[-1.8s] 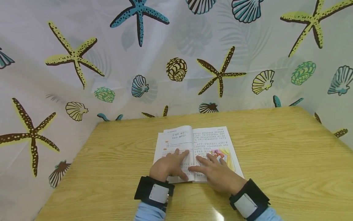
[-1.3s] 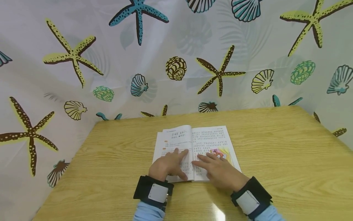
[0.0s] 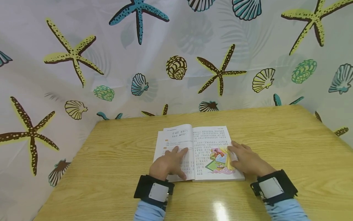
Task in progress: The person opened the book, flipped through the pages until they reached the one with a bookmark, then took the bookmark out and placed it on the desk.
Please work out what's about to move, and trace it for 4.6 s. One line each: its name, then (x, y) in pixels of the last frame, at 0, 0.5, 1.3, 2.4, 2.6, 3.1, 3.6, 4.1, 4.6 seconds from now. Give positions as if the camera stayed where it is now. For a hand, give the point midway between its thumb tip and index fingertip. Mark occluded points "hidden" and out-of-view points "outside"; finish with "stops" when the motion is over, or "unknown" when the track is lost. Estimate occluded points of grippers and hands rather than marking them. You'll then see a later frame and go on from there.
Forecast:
right hand: (227, 154) (230, 153) (229, 153) (228, 141) (223, 137) (195, 166) stops

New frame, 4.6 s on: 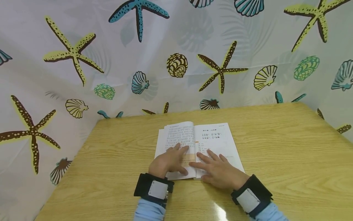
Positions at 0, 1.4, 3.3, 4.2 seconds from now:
left hand: (189, 158) (190, 158) (177, 137) (190, 153)
right hand: (196, 167) (231, 149) (194, 167) (195, 168)

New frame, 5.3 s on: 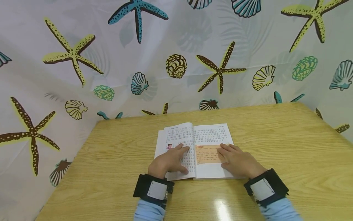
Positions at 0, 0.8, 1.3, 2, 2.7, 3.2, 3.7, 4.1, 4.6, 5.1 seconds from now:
right hand: (218, 155) (229, 150) (231, 150) (229, 147) (206, 147) (196, 166) (196, 166) (195, 166) (196, 166) (200, 162)

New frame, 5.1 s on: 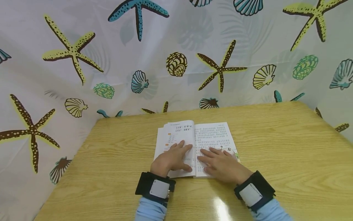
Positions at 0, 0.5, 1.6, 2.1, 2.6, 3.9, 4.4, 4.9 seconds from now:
right hand: (200, 161) (223, 153) (225, 154) (232, 150) (229, 148) (200, 160) stops

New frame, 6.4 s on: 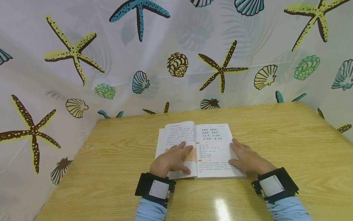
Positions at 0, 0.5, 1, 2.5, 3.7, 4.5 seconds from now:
right hand: (228, 151) (231, 150) (230, 144) (200, 163) (201, 163) (228, 150)

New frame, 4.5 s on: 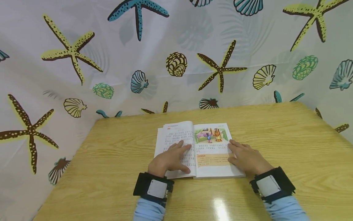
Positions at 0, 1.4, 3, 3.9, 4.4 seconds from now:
right hand: (226, 149) (229, 148) (197, 165) stops

